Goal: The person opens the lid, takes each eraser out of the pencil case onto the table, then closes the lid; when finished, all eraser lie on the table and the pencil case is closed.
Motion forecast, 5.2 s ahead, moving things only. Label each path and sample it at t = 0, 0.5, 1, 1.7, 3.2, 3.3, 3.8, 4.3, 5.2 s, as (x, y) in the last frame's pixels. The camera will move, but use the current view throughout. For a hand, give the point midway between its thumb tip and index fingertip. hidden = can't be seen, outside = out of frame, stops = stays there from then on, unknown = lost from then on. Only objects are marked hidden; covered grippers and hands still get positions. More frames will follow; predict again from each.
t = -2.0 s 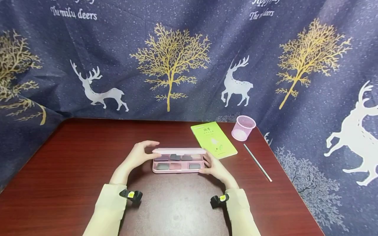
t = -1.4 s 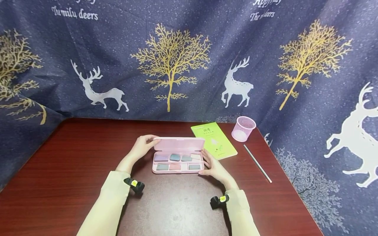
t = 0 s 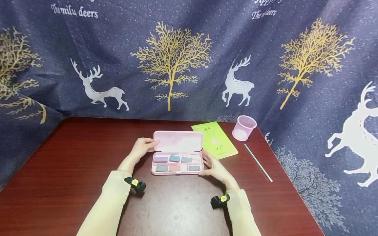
left hand: (156, 143) (157, 143) (150, 138) (187, 151) (197, 155) stops

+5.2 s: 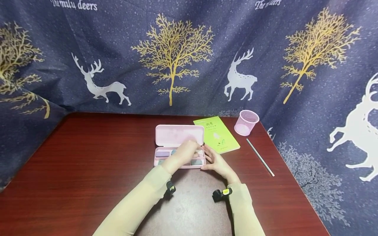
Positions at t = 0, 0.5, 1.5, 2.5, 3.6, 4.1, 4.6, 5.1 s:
white eraser: (199, 152) (183, 150) (150, 151) (150, 154) hidden (149, 154) stops
left hand: (199, 152) (182, 152) (150, 152) (150, 155) (161, 145) (178, 151) (188, 153) (189, 154)

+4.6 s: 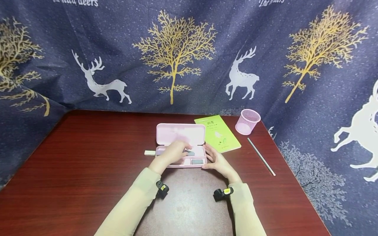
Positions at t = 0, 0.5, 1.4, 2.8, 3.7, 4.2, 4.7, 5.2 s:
gray-green eraser: (190, 153) (190, 153) (190, 153) (191, 153) (191, 153) (192, 154) (191, 151) (180, 148)
left hand: (189, 152) (190, 153) (188, 153) (189, 154) (189, 154) (189, 155) (191, 153) (179, 150)

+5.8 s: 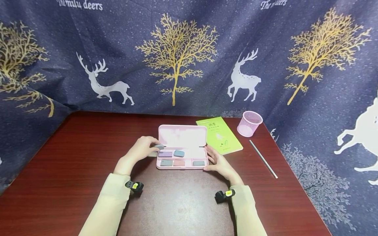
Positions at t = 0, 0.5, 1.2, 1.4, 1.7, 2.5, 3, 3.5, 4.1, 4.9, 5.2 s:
gray-green eraser: (159, 147) (143, 149) (142, 155) stops
left hand: (158, 147) (143, 149) (141, 155) (141, 153) (142, 153) (141, 152) (149, 145) (170, 149) (180, 152) stops

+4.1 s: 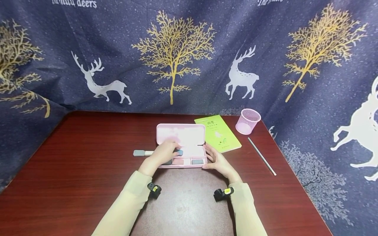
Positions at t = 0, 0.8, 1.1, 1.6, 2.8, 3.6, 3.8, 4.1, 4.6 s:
blue eraser: (179, 152) (180, 153) (180, 153) (179, 153) (179, 153) (166, 148) (157, 146) (145, 146) (131, 149)
left hand: (178, 151) (179, 153) (178, 153) (178, 153) (178, 154) (166, 148) (156, 146) (145, 145) (131, 148)

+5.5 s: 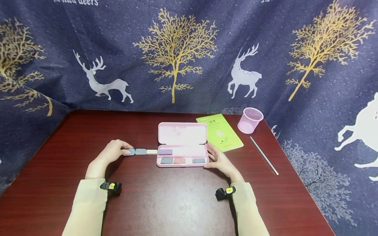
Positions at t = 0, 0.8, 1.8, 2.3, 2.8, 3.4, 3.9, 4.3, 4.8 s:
left hand: (130, 151) (131, 150) (133, 145) (144, 142) (156, 145) (166, 150) stops

